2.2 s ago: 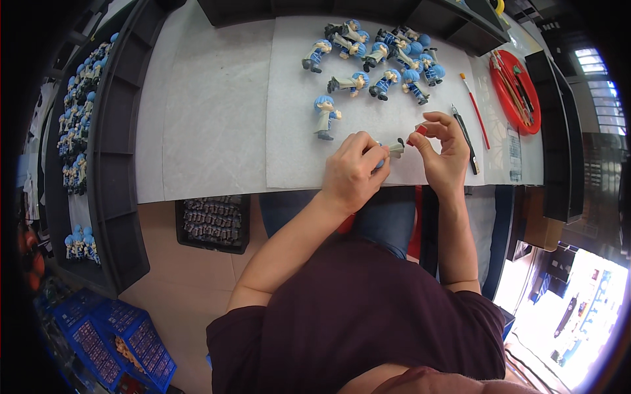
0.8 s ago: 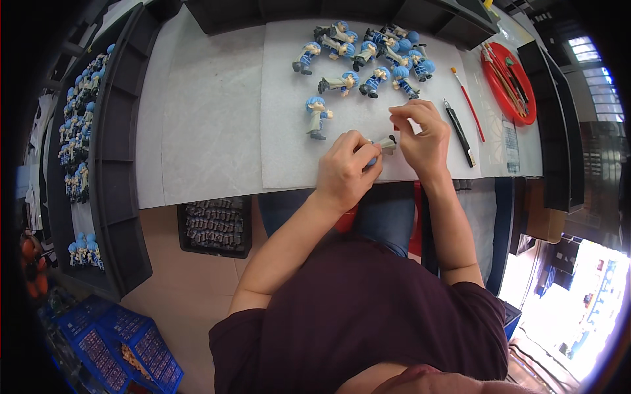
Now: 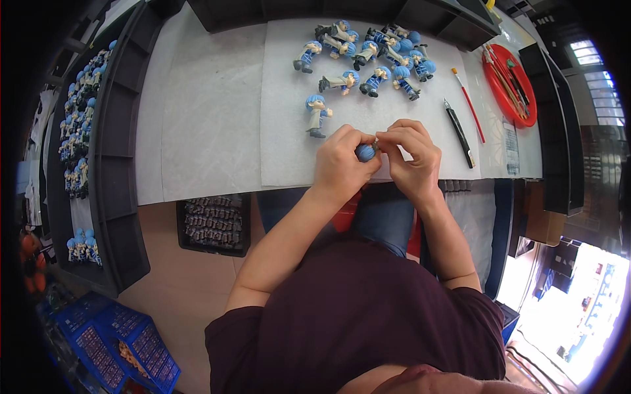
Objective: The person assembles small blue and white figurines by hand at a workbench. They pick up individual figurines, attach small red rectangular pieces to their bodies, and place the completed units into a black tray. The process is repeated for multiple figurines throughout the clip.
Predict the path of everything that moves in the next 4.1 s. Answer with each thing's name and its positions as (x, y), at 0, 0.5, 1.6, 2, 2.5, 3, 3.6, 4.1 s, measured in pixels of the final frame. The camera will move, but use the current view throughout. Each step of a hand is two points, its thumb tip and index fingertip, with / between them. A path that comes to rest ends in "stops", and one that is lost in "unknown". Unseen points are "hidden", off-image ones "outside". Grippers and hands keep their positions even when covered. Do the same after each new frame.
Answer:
small red rectangular block: (402, 130) (411, 110) (446, 121) stops
blue-haired figurine: (370, 150) (373, 148) (375, 124) (376, 125) (375, 127) (374, 129) (435, 137) (475, 186)
left hand: (379, 151)/(369, 142) (378, 153)/(371, 142) (361, 117)/(365, 103) (363, 117)/(365, 106) (360, 117)/(364, 106) (360, 121)/(365, 104) (357, 128)/(358, 105) (354, 132)/(359, 118)
right hand: (387, 142)/(384, 133) (415, 105)/(416, 95) (378, 146)/(386, 116) (379, 145)/(386, 116) (376, 150)/(389, 117) (391, 146)/(398, 117) (444, 155)/(450, 139) (475, 191)/(477, 191)

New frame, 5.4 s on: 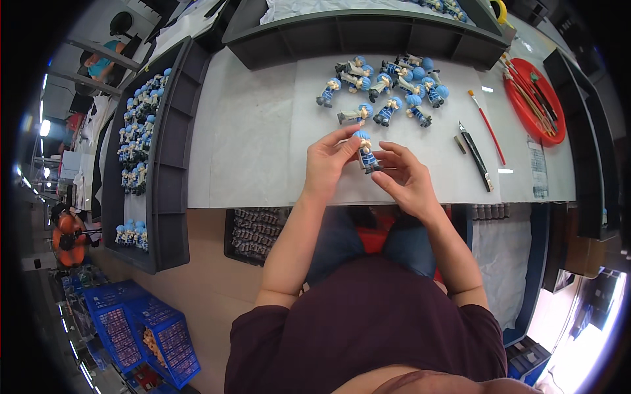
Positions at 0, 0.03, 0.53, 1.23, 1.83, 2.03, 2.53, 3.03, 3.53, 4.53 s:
small red rectangular block: (460, 145) (460, 145) (460, 145) (460, 145) (460, 145) (460, 145) (460, 145) (460, 145) (460, 145) (410, 151)
blue-haired figurine: (366, 152) (367, 153) (372, 157) (371, 154) (376, 154) (378, 154) (374, 153) (374, 155) (375, 155) (388, 161)
left hand: (352, 136)/(357, 126) (353, 138)/(358, 128) (354, 143)/(363, 132) (359, 147)/(361, 134) (359, 155)/(362, 130) (360, 155)/(363, 130) (361, 155)/(360, 131) (359, 159)/(360, 133) (367, 166)/(368, 144) (382, 178)/(381, 163)
right hand: (382, 176)/(387, 148) (378, 176)/(382, 147) (380, 176)/(386, 146) (382, 175)/(394, 140) (388, 170)/(397, 140) (388, 171)/(397, 141) (387, 173)/(396, 141) (383, 169)/(394, 145) (397, 165)/(406, 146) (417, 158)/(413, 147)

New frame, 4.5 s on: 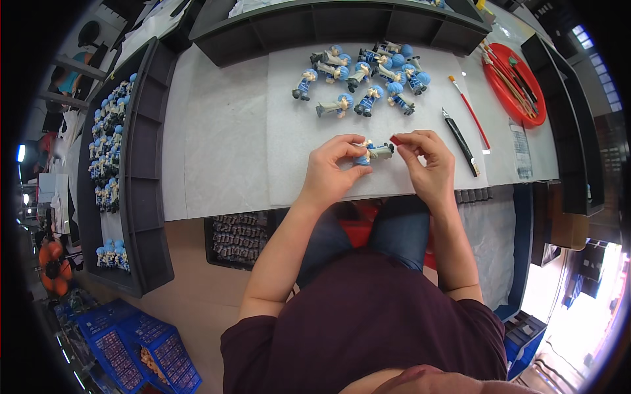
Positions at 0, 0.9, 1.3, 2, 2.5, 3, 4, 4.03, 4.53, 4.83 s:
small red rectangular block: (395, 140) (423, 132) stops
blue-haired figurine: (373, 152) (370, 151) (469, 146) (493, 195) hidden hidden hidden hidden hidden hidden
blue-haired figurine: (336, 105) (336, 105) (336, 105) (336, 105) (336, 105) (345, 133) (351, 146) stops
left hand: (367, 170)/(366, 154) (364, 167)/(361, 152) (363, 169)/(360, 141) (356, 165)/(357, 145) (351, 132)/(355, 115) (343, 124)/(340, 104) (337, 137)/(341, 120) stops
right hand: (403, 147)/(400, 136) (413, 138)/(417, 125) (481, 165)/(490, 157) (492, 191)/(494, 192) (515, 193)/(522, 197) (397, 169)/(403, 145) (365, 160)/(360, 147) (365, 160)/(360, 147) (366, 159)/(360, 147) (360, 168)/(361, 145)

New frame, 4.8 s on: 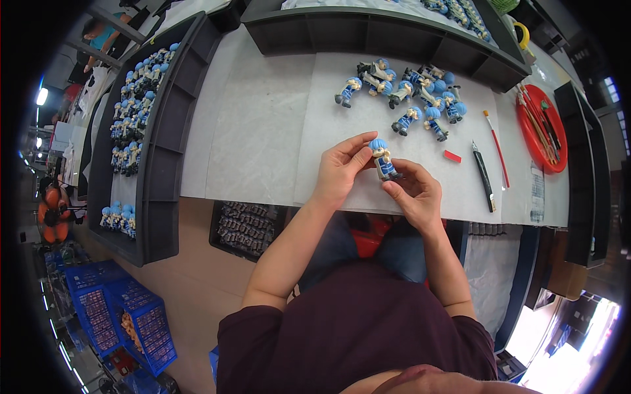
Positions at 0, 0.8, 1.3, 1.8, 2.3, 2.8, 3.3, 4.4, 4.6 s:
blue-haired figurine: (383, 160) (386, 159) (503, 187) (510, 234) hidden hidden hidden hidden hidden
blue-haired figurine: (348, 92) (348, 92) (348, 92) (348, 92) (348, 92) (337, 88) (383, 153) (380, 161) (382, 161)
left hand: (369, 147)/(376, 133) (371, 162)/(373, 137) (357, 156)/(359, 134) (348, 152)/(351, 135) (367, 158)/(372, 143) (342, 95)/(334, 72) (384, 157)/(384, 131) (365, 147)/(375, 135) (367, 147)/(376, 136)
right hand: (387, 183)/(391, 161) (407, 172)/(403, 155) (497, 202)/(513, 195) (507, 233)/(509, 237) (506, 229)/(508, 230) (539, 234)/(548, 236) (388, 177)/(393, 160) (389, 183)/(391, 166) (388, 184)/(392, 166)

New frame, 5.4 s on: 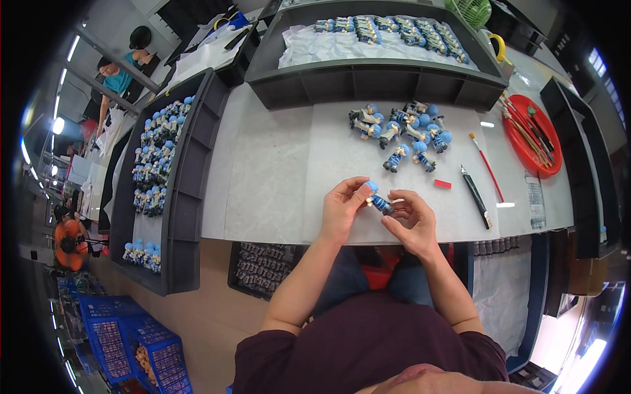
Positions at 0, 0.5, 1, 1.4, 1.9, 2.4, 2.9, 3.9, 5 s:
blue-haired figurine: (378, 199) (383, 193) (382, 192) (382, 193) (380, 194) (547, 250) (522, 241) hidden hidden
blue-haired figurine: (396, 158) (396, 158) (396, 158) (396, 158) (396, 158) (396, 158) (396, 158) (388, 198) (379, 199)
left hand: (366, 188)/(368, 179) (368, 188)/(369, 174) (368, 192)/(368, 174) (367, 192)/(369, 174) (365, 197)/(368, 179) (352, 192)/(355, 176) (352, 195)/(355, 182) (399, 197)/(394, 173) (365, 191)/(371, 181)
right hand: (384, 218)/(391, 194) (389, 214)/(398, 187) (389, 211)/(400, 185) (390, 211)/(399, 186) (390, 210)/(395, 197) (547, 252)/(549, 255) (520, 239)/(522, 239) (403, 228)/(420, 198) (380, 219)/(389, 194)

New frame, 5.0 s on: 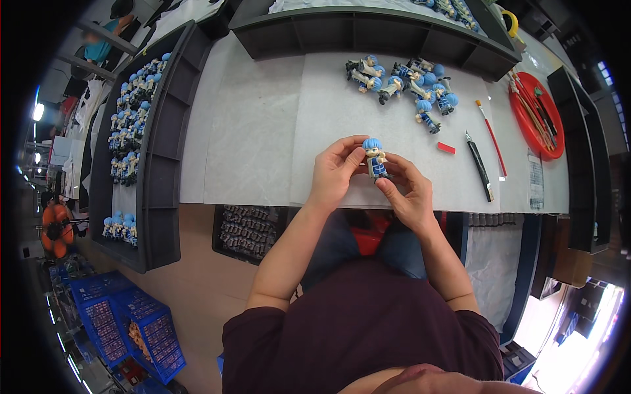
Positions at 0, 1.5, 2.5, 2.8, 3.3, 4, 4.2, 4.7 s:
blue-haired figurine: (376, 159) (379, 156) (466, 169) (538, 237) (515, 220) hidden hidden hidden
blue-haired figurine: (427, 115) (427, 115) (427, 115) (427, 115) (427, 115) (429, 117) (427, 130) (376, 156)
left hand: (362, 149)/(368, 138) (362, 153)/(365, 135) (348, 162)/(349, 136) (348, 160)/(350, 138) (347, 162)/(349, 141) (416, 128)/(440, 121) (413, 136)/(438, 125) (357, 147)/(368, 136)
right hand: (377, 180)/(387, 154) (396, 177)/(404, 147) (466, 183)/(482, 172) (536, 241)/(536, 242) (514, 219)/(516, 221) (538, 226)/(547, 230) (506, 207)/(517, 201) (386, 167)/(383, 149)

